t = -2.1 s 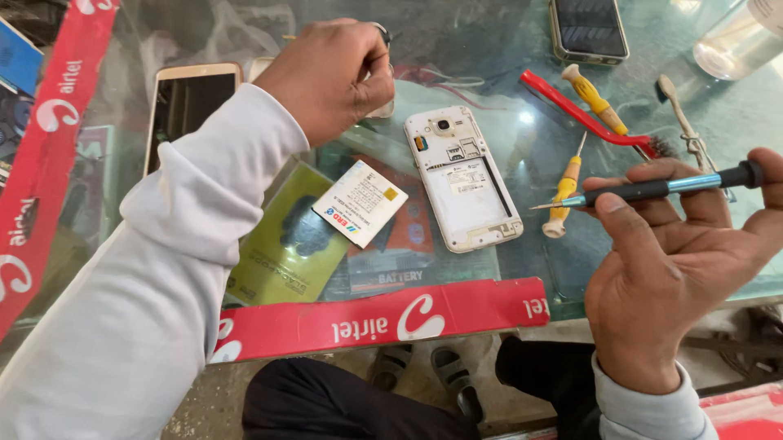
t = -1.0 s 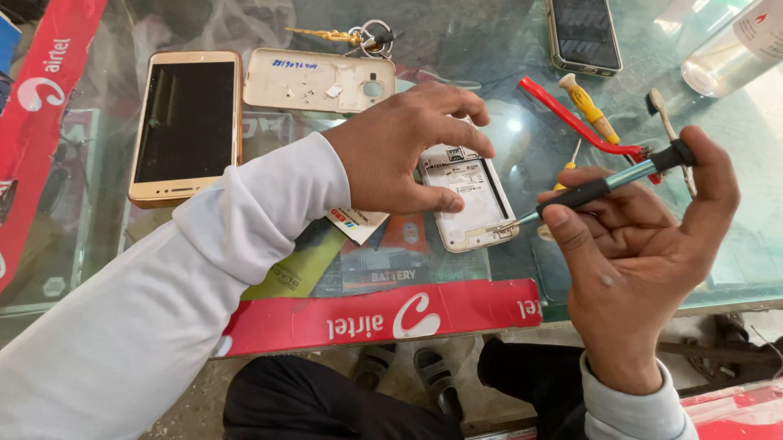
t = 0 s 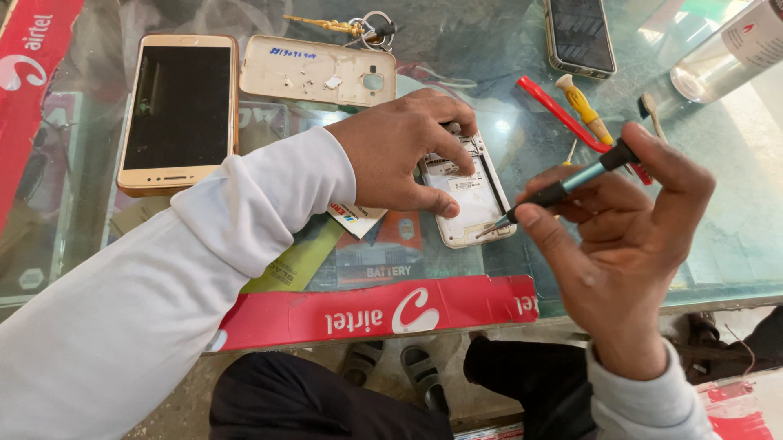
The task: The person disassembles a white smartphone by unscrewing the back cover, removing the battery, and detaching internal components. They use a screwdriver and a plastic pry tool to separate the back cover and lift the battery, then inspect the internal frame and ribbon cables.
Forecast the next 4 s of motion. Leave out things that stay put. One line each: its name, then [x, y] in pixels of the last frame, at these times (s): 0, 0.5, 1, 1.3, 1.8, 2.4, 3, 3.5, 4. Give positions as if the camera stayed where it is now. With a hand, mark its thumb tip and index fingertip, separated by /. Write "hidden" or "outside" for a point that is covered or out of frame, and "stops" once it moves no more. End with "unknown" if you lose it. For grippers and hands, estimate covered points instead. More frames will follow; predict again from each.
black and blue precision screwdriver: [563, 188] [500, 216] [490, 207] [483, 228] [526, 201] [484, 230] [487, 233] [490, 236] hidden
right hand: [525, 206]/[626, 146] [521, 192]/[576, 199] [523, 209]/[490, 219] [500, 219]/[546, 205] [533, 228]/[513, 221] [519, 222]/[578, 207] [512, 221]/[542, 194] [547, 234]/[597, 218] [592, 215]/[606, 211]

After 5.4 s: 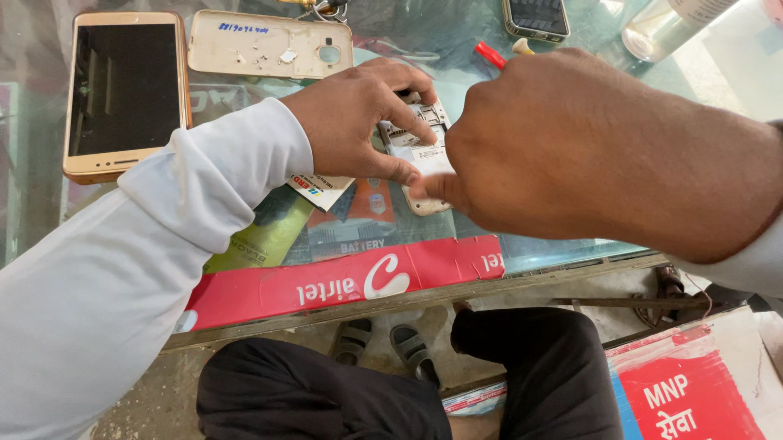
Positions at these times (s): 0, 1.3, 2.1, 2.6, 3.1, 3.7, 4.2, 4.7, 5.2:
right hand: [455, 207]/[537, 172] [503, 180]/[518, 161] [473, 177]/[468, 122] [450, 197]/[455, 119] [472, 188]/[456, 121] [501, 157]/[455, 89] [489, 163]/[482, 112] [497, 170]/[478, 121] [496, 188]/[488, 158]

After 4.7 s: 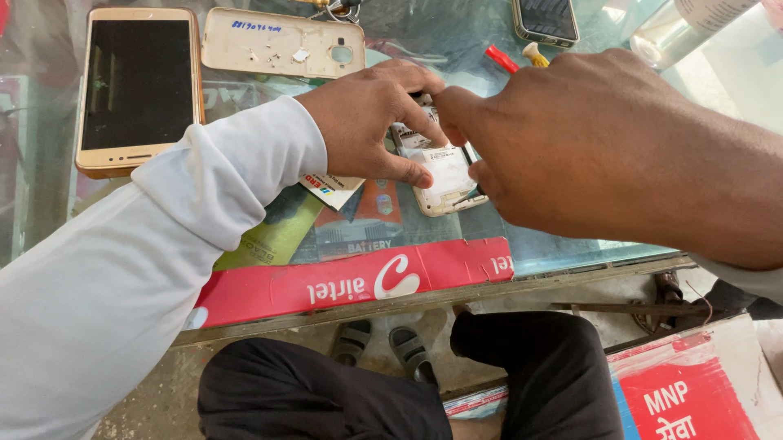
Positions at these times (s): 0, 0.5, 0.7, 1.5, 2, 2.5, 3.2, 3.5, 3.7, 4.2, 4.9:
black and blue precision screwdriver: [476, 193] [474, 197] [538, 193] [544, 234] [546, 233] [546, 229] [546, 228] [545, 230] [546, 227] [547, 220] [546, 218]
left hand: [421, 190]/[445, 147] [421, 189]/[441, 147] [423, 188]/[440, 146] [439, 213]/[435, 210] [445, 223]/[435, 201] [425, 184]/[410, 174] [415, 185]/[416, 182] [413, 199]/[407, 185] [428, 113]/[417, 110] [288, 52]/[280, 21] [265, 42]/[274, 24]
right hand: [508, 175]/[490, 125] [507, 193]/[499, 162] [499, 215]/[507, 185] [530, 234]/[545, 217] [532, 234]/[543, 216] [535, 233]/[546, 214] [536, 233]/[546, 213] [533, 233]/[546, 215] [536, 232]/[547, 214] [539, 225]/[549, 208] [541, 225]/[550, 206]

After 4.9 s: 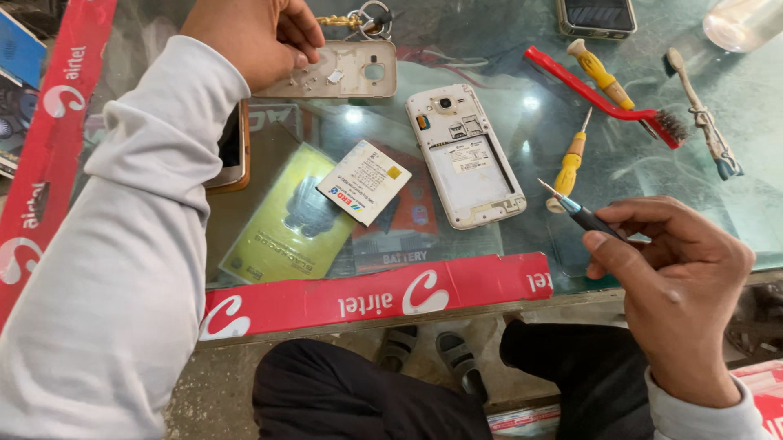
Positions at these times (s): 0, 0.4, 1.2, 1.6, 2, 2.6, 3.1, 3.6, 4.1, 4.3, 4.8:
black and blue precision screwdriver: [599, 226] [599, 227] [599, 226] [598, 219] [610, 223] [589, 266] [580, 274] [570, 275] [562, 245] [568, 240] [522, 225]
white smartphone with its back removed: [466, 156] [466, 156] [466, 156] [466, 156] [476, 156] [478, 156] [478, 160] [478, 159] [481, 157] [480, 156] [462, 196]
left hand: [308, 60]/[316, 43] [309, 65]/[313, 41] [319, 62]/[322, 46] [449, 168]/[473, 130] [455, 193]/[469, 168] [443, 189]/[447, 174] [442, 193]/[447, 177] [443, 192]/[447, 177] [445, 192]/[448, 175] [444, 190]/[449, 174] [444, 190]/[456, 168]
right hand: [594, 233]/[605, 212] [594, 233]/[604, 212] [595, 231]/[604, 212] [607, 224]/[611, 212] [602, 236]/[618, 213] [561, 258]/[569, 230] [555, 269]/[562, 236] [542, 275]/[543, 241] [546, 256]/[536, 225] [538, 248]/[535, 223] [516, 189]/[545, 177]

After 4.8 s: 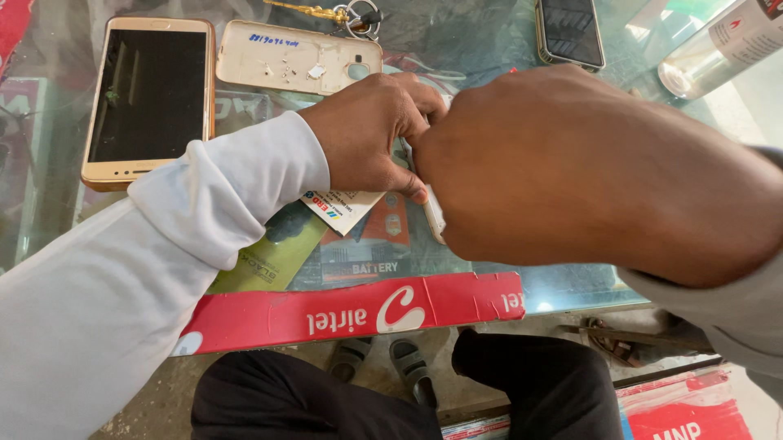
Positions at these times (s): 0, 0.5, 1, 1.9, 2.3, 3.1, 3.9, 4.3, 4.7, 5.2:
black and blue precision screwdriver: [494, 242] [454, 226] [453, 226] [452, 228] [454, 227] [457, 225] [462, 224] hidden hidden hidden
white smartphone with its back removed: [434, 208] [444, 210] [439, 200] [446, 200] [443, 184] [444, 193] [460, 168] stops
right hand: [494, 208]/[522, 199] [496, 224]/[539, 207] [489, 213]/[539, 201] [497, 217]/[532, 203] [502, 231]/[521, 206] [517, 210]/[549, 204] [493, 221]/[581, 204] [544, 262]/[562, 260] [501, 239]/[601, 221] [546, 229]/[575, 224]

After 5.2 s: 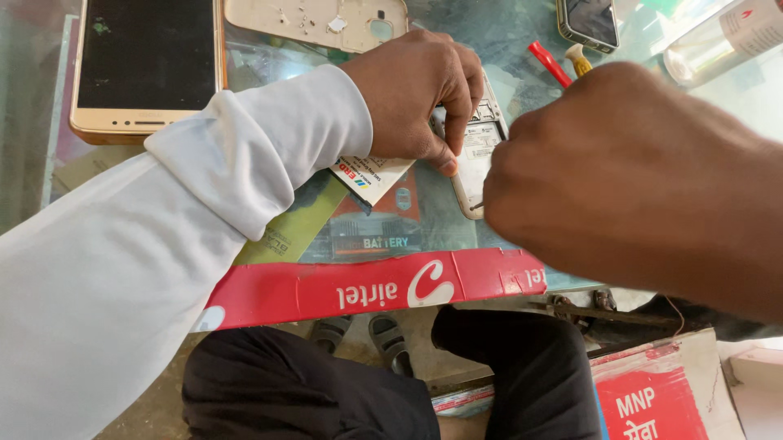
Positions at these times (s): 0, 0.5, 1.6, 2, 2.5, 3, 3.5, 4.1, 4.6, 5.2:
black and blue precision screwdriver: hidden [625, 204] [599, 185] [593, 179] [593, 179] [593, 179] [593, 179] [593, 179] [593, 179] hidden
small yellow screwdriver: hidden [567, 160] [568, 146] [582, 202] [593, 179] [583, 167] [576, 165] [515, 198] [531, 185] [515, 200]
right hand: [566, 208]/[598, 203] [619, 211]/[616, 181] [583, 176]/[587, 143] [619, 231]/[596, 199] [579, 181]/[595, 158] [559, 180]/[576, 151] [540, 169]/[564, 152] [525, 197]/[606, 183] [544, 170]/[609, 192] [572, 210]/[604, 203]

